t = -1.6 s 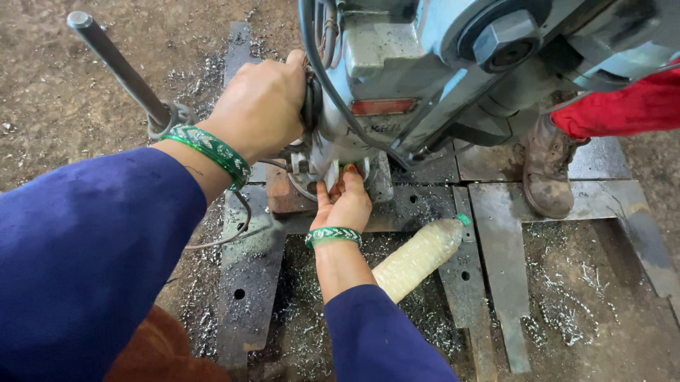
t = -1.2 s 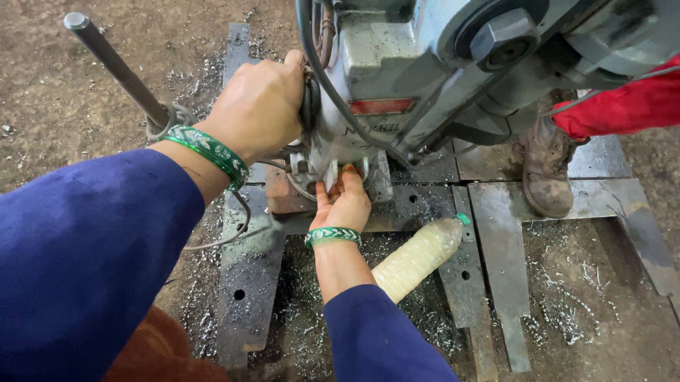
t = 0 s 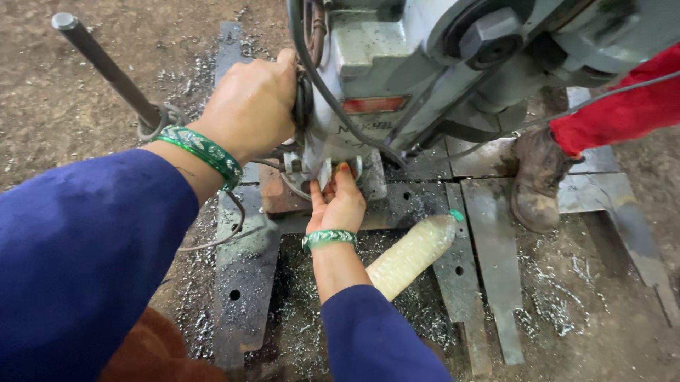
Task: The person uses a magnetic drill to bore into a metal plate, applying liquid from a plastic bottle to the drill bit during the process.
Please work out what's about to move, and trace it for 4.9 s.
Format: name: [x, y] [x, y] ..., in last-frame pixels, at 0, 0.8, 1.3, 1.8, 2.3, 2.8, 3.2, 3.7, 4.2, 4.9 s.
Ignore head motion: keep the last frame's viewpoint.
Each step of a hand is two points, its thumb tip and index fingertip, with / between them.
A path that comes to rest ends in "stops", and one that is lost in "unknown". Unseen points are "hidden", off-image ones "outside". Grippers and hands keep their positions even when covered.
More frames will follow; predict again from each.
plastic bottle with green cap: [409, 258] [397, 259] [412, 250] [412, 247] [410, 245] [412, 243] [412, 243] [413, 245] [396, 265] [398, 256]
right hand: [343, 172]/[341, 166] [378, 260]/[412, 267] [407, 268]/[434, 257] [407, 259]/[436, 246] [407, 258]/[433, 246] [408, 258]/[434, 245] [408, 257]/[435, 245] [409, 258]/[432, 246] [381, 261]/[396, 266] [371, 213]/[367, 215]

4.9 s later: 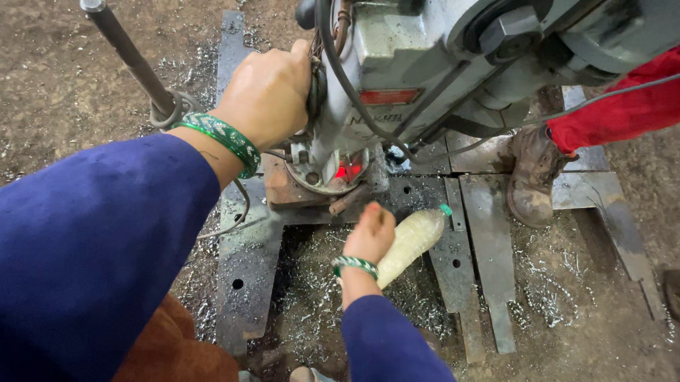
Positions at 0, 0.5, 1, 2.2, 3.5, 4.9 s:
right hand: [375, 207]/[371, 209] [358, 164]/[348, 164] [352, 162]/[345, 165] [351, 163]/[347, 165] [353, 164]/[352, 157] [351, 165]/[350, 157]

